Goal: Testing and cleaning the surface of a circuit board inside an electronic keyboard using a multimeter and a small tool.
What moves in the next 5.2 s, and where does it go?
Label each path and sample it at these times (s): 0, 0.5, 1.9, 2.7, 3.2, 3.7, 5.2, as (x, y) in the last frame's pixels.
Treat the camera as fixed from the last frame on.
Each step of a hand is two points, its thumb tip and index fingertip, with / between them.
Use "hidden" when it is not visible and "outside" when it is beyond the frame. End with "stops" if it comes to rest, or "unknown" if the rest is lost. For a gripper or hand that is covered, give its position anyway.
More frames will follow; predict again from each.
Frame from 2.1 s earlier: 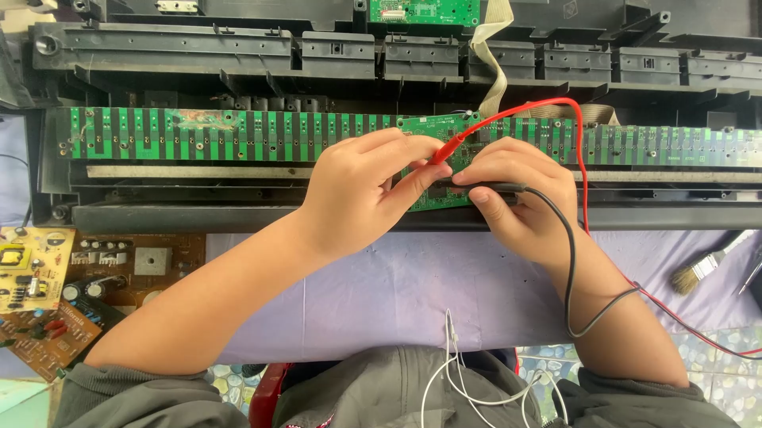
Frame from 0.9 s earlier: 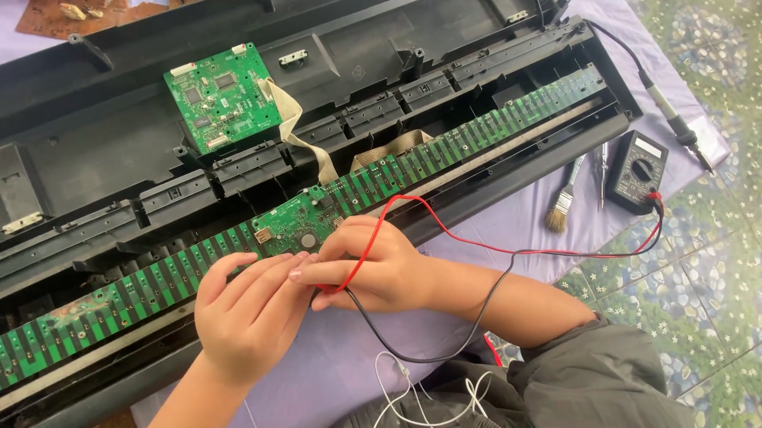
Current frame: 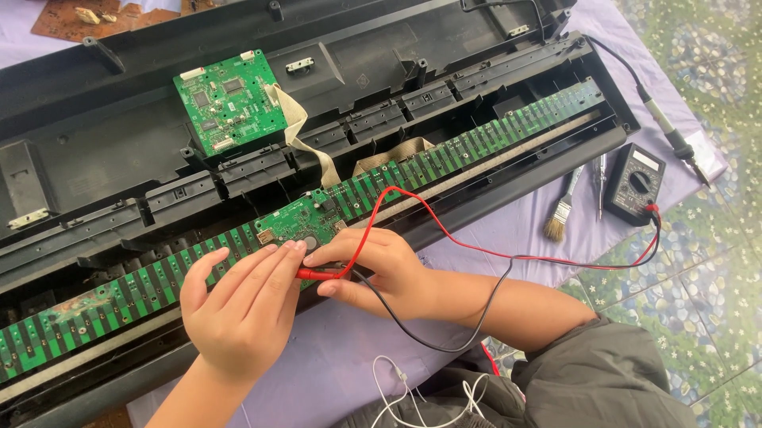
red multimeter probe: (317, 275) (315, 268) (320, 270) (321, 273) (382, 262) (615, 327) hidden
black multimeter probe: (337, 266) (334, 255) (324, 259) (330, 262) (374, 245) (615, 313) hidden
small green circuit board with USB ports: (300, 226) (299, 227) (287, 226) (283, 240) (306, 253) (312, 252) (309, 246)
left hand: (289, 260)/(300, 246) (311, 259)/(301, 244) (288, 270)/(299, 242) (276, 272)/(287, 239) (308, 263)/(291, 233) (309, 268)/(297, 241) (312, 272)/(314, 257)
right hand: (322, 292)/(311, 262) (340, 262)/(322, 252) (326, 282)/(313, 246) (327, 277)/(317, 254) (431, 282)/(404, 263) (651, 271)/(628, 303) (522, 327)/(515, 333)

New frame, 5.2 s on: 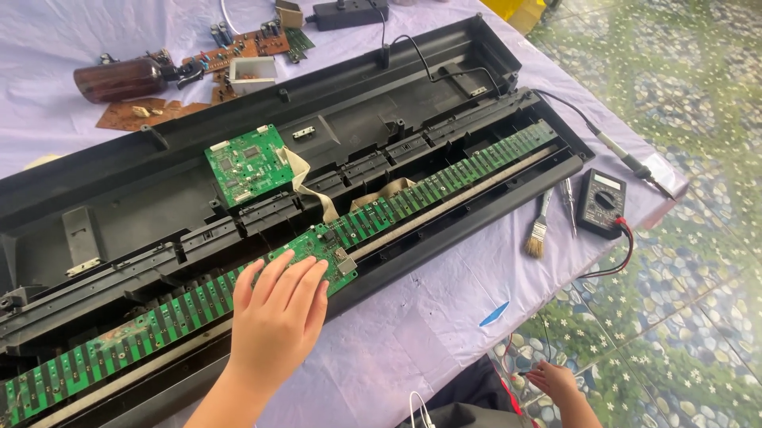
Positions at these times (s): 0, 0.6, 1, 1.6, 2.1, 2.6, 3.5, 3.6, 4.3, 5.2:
clear-handled tester screwdriver: (570, 204) (570, 204) (570, 204) (570, 204) (570, 204) (570, 204) (570, 204) (570, 204) (573, 219) (347, 188)
left hand: (322, 281)/(323, 267) (320, 280)/(322, 267) (321, 283)/(322, 267) (323, 283)/(323, 269) (325, 284)/(324, 271) (328, 281)/(327, 269) (326, 280)/(324, 266) (326, 280)/(324, 266) (324, 281)/(323, 268) (315, 273)/(310, 249)
right hand: (540, 360)/(535, 368) (678, 316)/(666, 307) (560, 209)/(575, 189) (595, 180)/(615, 172) (620, 162)/(628, 164) (625, 163)/(626, 160) (623, 151)/(622, 150) (613, 156)/(611, 162) (573, 220)/(589, 246) (356, 204)/(333, 192)

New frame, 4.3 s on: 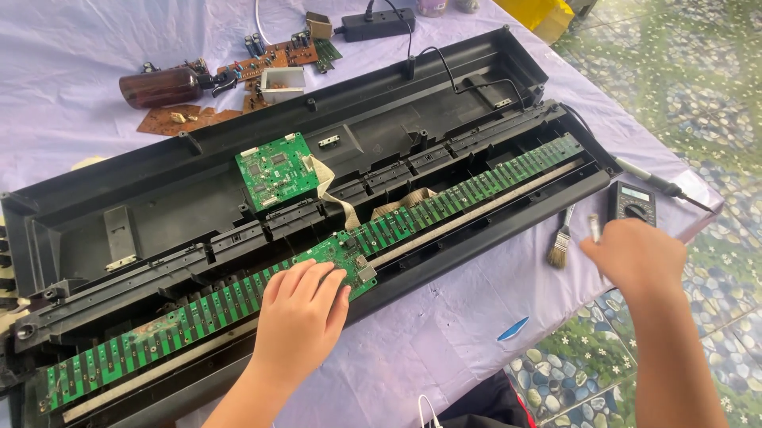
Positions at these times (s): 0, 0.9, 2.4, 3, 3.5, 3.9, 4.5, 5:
clear-handled tester screwdriver: (596, 238) (370, 201) (383, 193) (386, 219) (366, 258) (379, 234) (385, 226) (378, 242)
left hand: (343, 289)/(343, 276) (334, 281)/(330, 257) (336, 279)/(313, 245) (336, 278)/(314, 246) stops
right hand: (596, 239)/(613, 266) (377, 216)/(355, 203) (372, 209)/(366, 191) (364, 230)/(361, 214) (347, 257)/(337, 247) (360, 244)/(352, 223) (361, 240)/(365, 225) (354, 248)/(357, 237)

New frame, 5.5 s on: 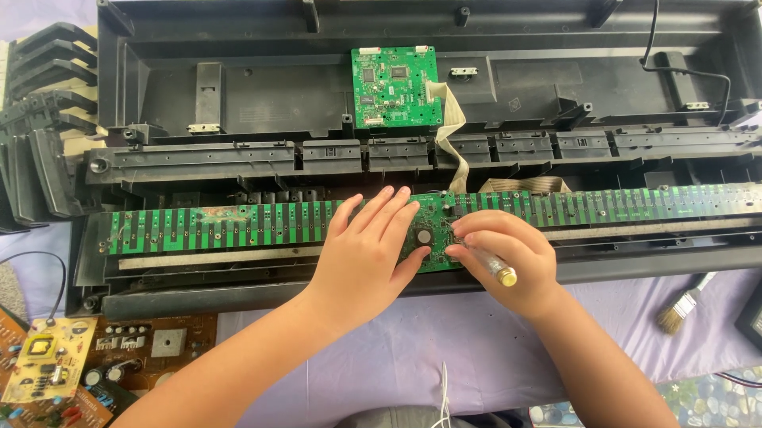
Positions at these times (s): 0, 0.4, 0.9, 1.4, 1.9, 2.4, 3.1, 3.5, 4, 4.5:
clear-handled tester screwdriver: (491, 262) (502, 250) (509, 238) (508, 242) (475, 277) (489, 261) (502, 238) (509, 228) (510, 218) (514, 216)
left hand: (423, 248)/(416, 206) (423, 247)/(416, 207) (423, 247)/(416, 207) (424, 248)/(416, 208) (423, 248)/(416, 208) (424, 248)/(415, 208) (417, 239)/(416, 206) (402, 237)/(415, 206) (396, 241)/(416, 205) (393, 241)/(415, 204)
right hand: (452, 246)/(465, 240) (458, 241)/(472, 235) (468, 232)/(480, 223) (468, 239)/(479, 224) (444, 263)/(449, 253) (452, 255)/(461, 242) (459, 236)/(464, 225) (472, 231)/(476, 212) (474, 227)/(471, 201) (475, 225)/(475, 194)

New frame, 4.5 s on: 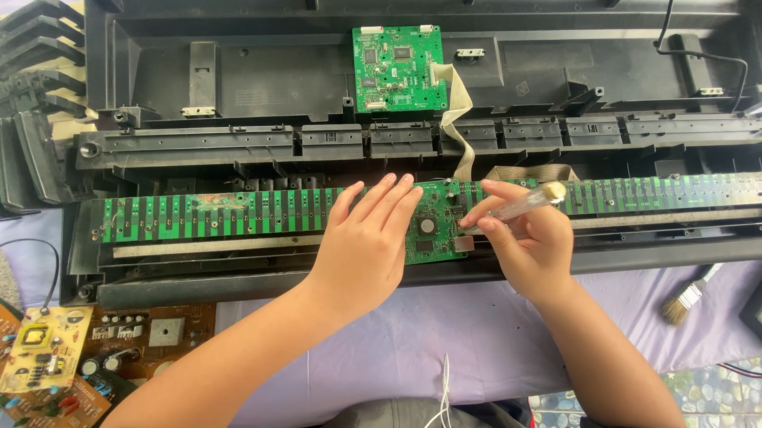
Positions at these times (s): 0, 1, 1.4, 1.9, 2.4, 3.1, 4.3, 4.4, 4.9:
clear-handled tester screwdriver: (520, 206) (504, 212) (509, 216) (505, 219) (494, 217) (504, 208) stops
left hand: (395, 230)/(418, 193) (405, 225)/(420, 195) (415, 226)/(423, 195) stops

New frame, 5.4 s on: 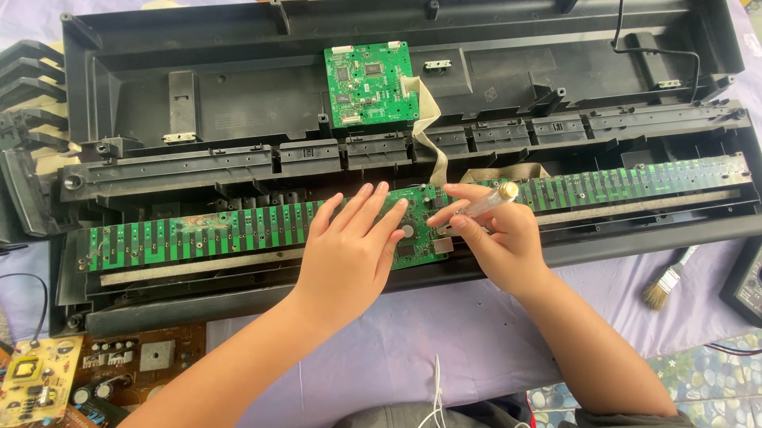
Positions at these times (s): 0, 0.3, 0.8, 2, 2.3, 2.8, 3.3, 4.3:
clear-handled tester screwdriver: (482, 206) (481, 206) (475, 252) (464, 244) (472, 252) (487, 266) (469, 286) (458, 272)
left hand: (398, 233)/(404, 205) (399, 233)/(404, 206) (400, 233)/(402, 206) (399, 232)/(402, 206) (393, 230)/(399, 199) (393, 228)/(394, 197) (370, 234)/(390, 196) (358, 234)/(388, 194)
right hand: (456, 214)/(445, 191) (455, 217)/(444, 193) (441, 256)/(430, 229) (423, 249)/(429, 241) (425, 247)/(431, 247) (427, 260)/(425, 268) (414, 281)/(416, 280) (414, 272)/(401, 251)

